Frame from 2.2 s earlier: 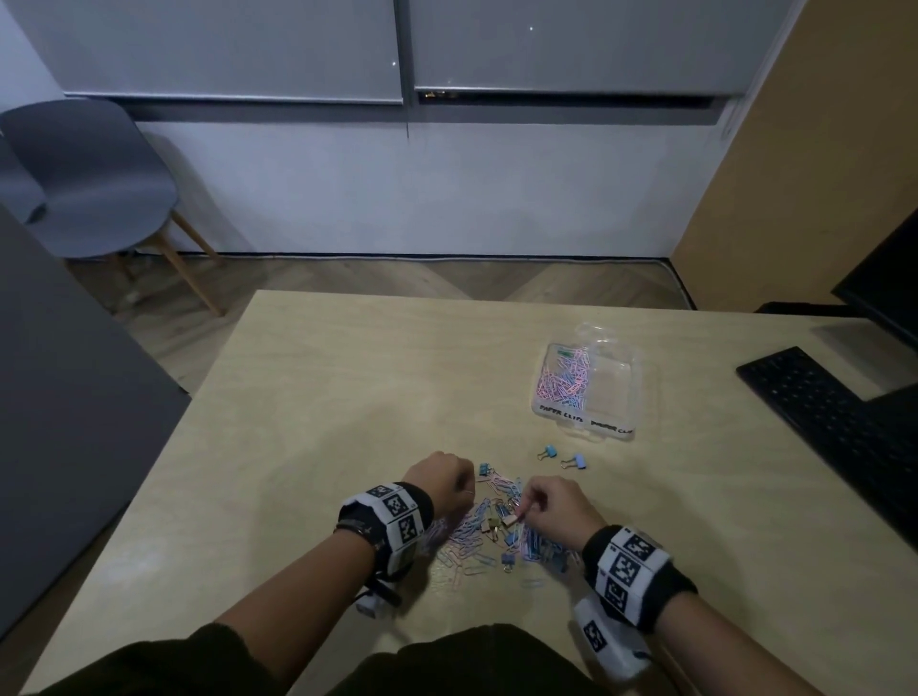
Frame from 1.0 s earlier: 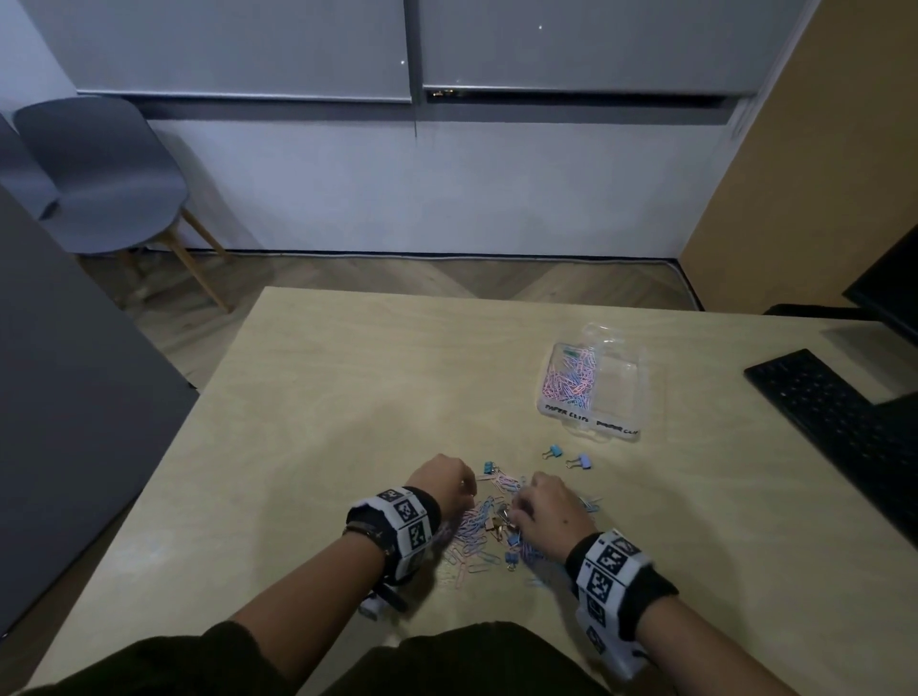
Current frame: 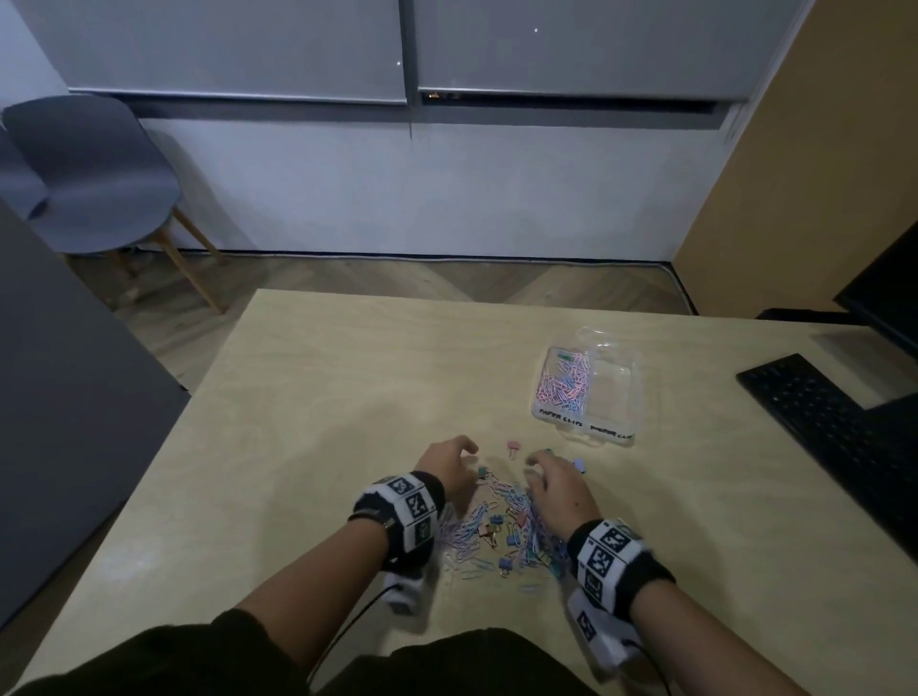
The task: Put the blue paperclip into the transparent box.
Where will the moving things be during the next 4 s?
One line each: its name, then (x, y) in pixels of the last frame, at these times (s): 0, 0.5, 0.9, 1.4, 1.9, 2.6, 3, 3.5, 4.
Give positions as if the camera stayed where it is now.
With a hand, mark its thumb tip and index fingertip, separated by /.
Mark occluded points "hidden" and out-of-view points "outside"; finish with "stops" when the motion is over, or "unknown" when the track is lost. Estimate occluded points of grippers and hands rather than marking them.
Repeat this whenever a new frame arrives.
teal binder clip: (483, 472) (505, 456) stops
bunch of colored paperclips: hidden hidden hidden hidden (476, 511) (571, 415) (581, 361) hidden hidden
left hand: (476, 468)/(475, 447) (459, 550)/(455, 468) (450, 515)/(456, 494) (435, 462)/(448, 468) (423, 476)/(423, 496) (435, 520)/(440, 496) (455, 490)/(457, 498) (535, 398)/(545, 395) (540, 361)/(548, 366)
right hand: (530, 465)/(525, 457) (524, 481)/(505, 447) (507, 496)/(501, 471) (450, 531)/(475, 486) (478, 508)/(471, 506) (564, 405)/(561, 425) (577, 352)/(576, 364) (613, 388)/(603, 386) (609, 462)/(598, 463)

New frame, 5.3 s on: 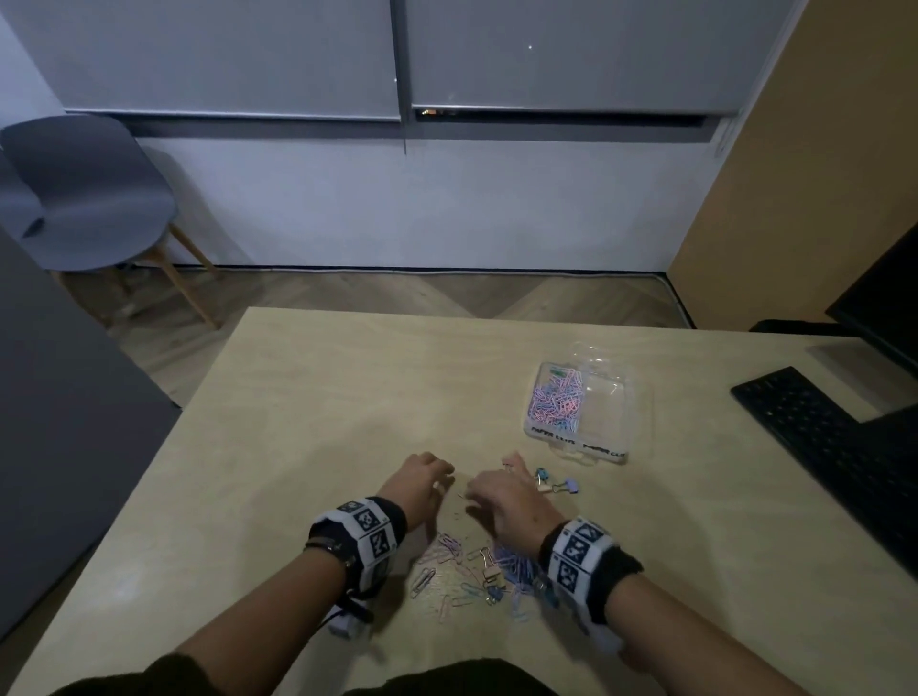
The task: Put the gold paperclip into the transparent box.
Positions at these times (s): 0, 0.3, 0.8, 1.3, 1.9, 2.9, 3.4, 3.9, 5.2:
left hand: (448, 475)/(453, 461) (479, 492)/(487, 478) (445, 605)/(460, 519) (448, 544)/(460, 545) (399, 541)/(404, 534) (459, 573)/(446, 511) (453, 548)/(440, 534) (445, 509)/(436, 517) (431, 565)/(416, 531)
right hand: (470, 509)/(469, 507) (544, 497)/(523, 489) (470, 576)/(470, 520) (461, 591)/(460, 517) (457, 569)/(455, 555) (499, 511)/(495, 513) (575, 393)/(568, 395) (504, 483)/(497, 472) (458, 558)/(454, 557)

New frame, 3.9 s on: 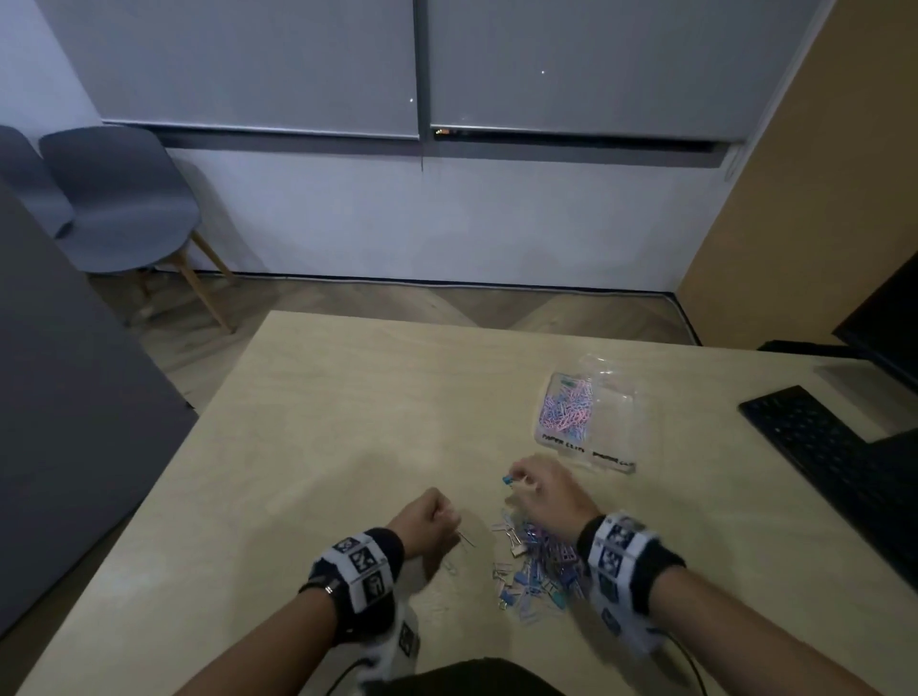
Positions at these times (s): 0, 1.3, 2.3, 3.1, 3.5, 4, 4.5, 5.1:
left hand: (458, 509)/(449, 515) (442, 563)/(428, 530) (503, 441)/(495, 437) (555, 402)/(556, 403) (443, 549)/(464, 515) (455, 562)/(452, 552) (498, 528)/(500, 523) (492, 531)/(489, 526)
right hand: (515, 485)/(508, 475) (469, 557)/(465, 557) (586, 407)/(571, 406) (593, 441)/(586, 437) (543, 548)/(535, 524) (533, 545)/(536, 531) (553, 532)/(549, 531) (560, 543)/(543, 529)

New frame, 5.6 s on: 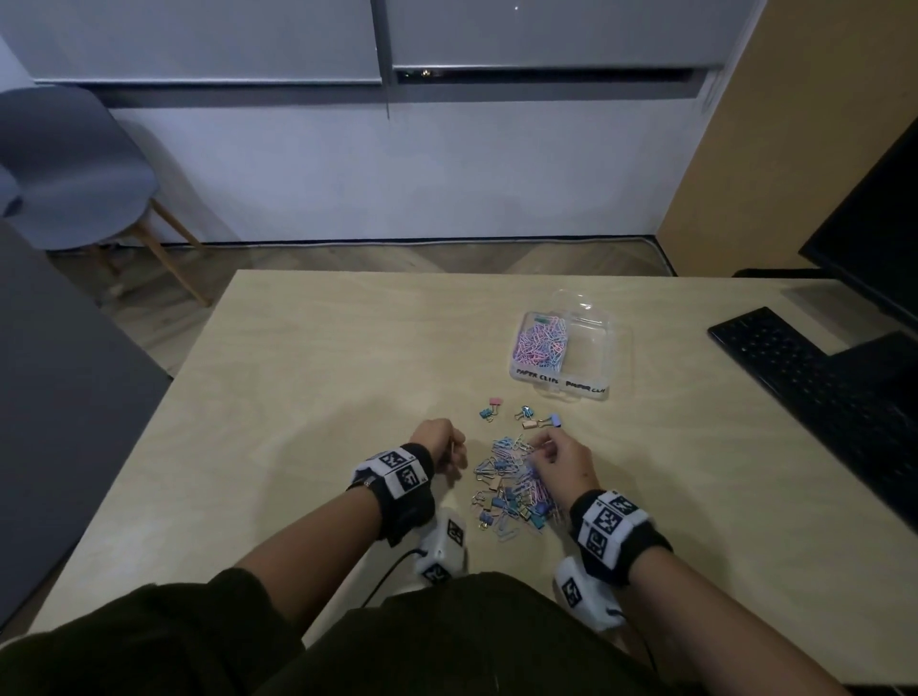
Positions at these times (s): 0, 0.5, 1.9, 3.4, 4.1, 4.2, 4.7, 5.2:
gold binder clip: (495, 482) (501, 469) (472, 426) stops
blue binder clip: hidden hidden hidden hidden (566, 451) (565, 456) (586, 448) (586, 448)
bunch of pastel paperclips: hidden hidden hidden hidden hidden hidden (501, 465) (469, 458)
left hand: (449, 445)/(458, 444) (507, 471)/(514, 470) (501, 472)/(507, 466) (442, 440)/(450, 452) (493, 472)/(498, 429) (496, 468)/(503, 427) (498, 465)/(481, 464) (476, 446)/(467, 457)
right hand: (539, 453)/(530, 449) (555, 456)/(548, 436) (530, 471)/(532, 471) (529, 463)/(531, 467) (574, 461)/(562, 447) (569, 472)/(560, 456) (503, 475)/(530, 454) (519, 487)/(515, 476)

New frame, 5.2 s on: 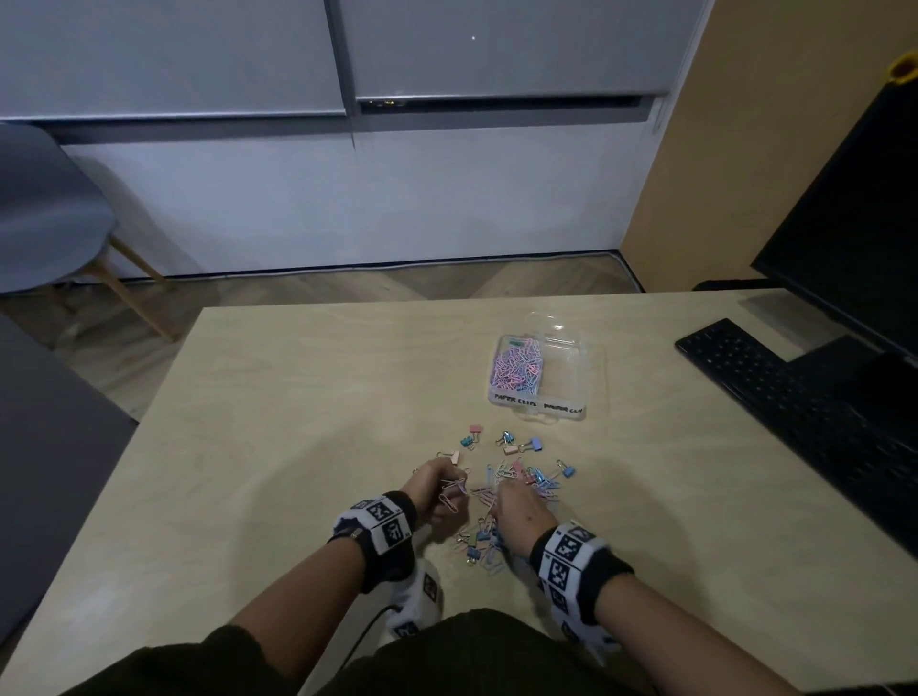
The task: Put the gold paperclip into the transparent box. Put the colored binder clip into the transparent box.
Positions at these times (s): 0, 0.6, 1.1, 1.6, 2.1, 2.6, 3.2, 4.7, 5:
bunch of pastel paperclips: (452, 492) hidden hidden hidden (476, 393) (503, 368) hidden hidden hidden
left hand: (459, 478)/(450, 491) (448, 477)/(456, 485) (486, 497)/(462, 465) (475, 457)/(465, 462) (480, 364)/(505, 379) (493, 326)/(506, 351) (480, 472)/(487, 465) (470, 493)/(467, 489) (511, 479)/(503, 472)
right hand: (505, 516)/(500, 504) (520, 463)/(530, 473) (529, 420)/(533, 430) (530, 351)/(519, 349) (560, 363)/(550, 372) (570, 422)/(563, 418) (564, 477)/(556, 465) (552, 451)/(549, 449) (529, 482)/(508, 448)

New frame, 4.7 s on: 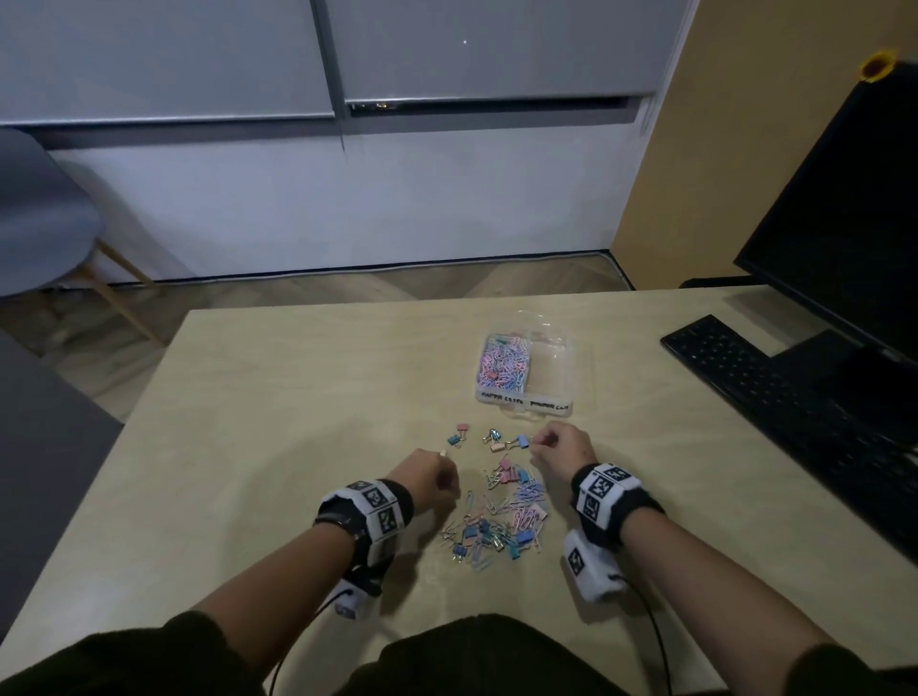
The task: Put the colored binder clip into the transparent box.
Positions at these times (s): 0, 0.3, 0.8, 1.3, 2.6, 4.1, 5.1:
left hand: (457, 491)/(453, 487) (497, 476)/(489, 469) (487, 498)/(478, 495) (491, 463)/(488, 467) (443, 478)/(456, 476) (457, 530)/(473, 507) (466, 480)/(464, 469)
right hand: (538, 447)/(534, 445) (515, 478)/(494, 445) (519, 469)/(514, 469) (539, 466)/(530, 462) (518, 475)/(508, 471) (485, 521)/(491, 478) (517, 502)/(504, 500)

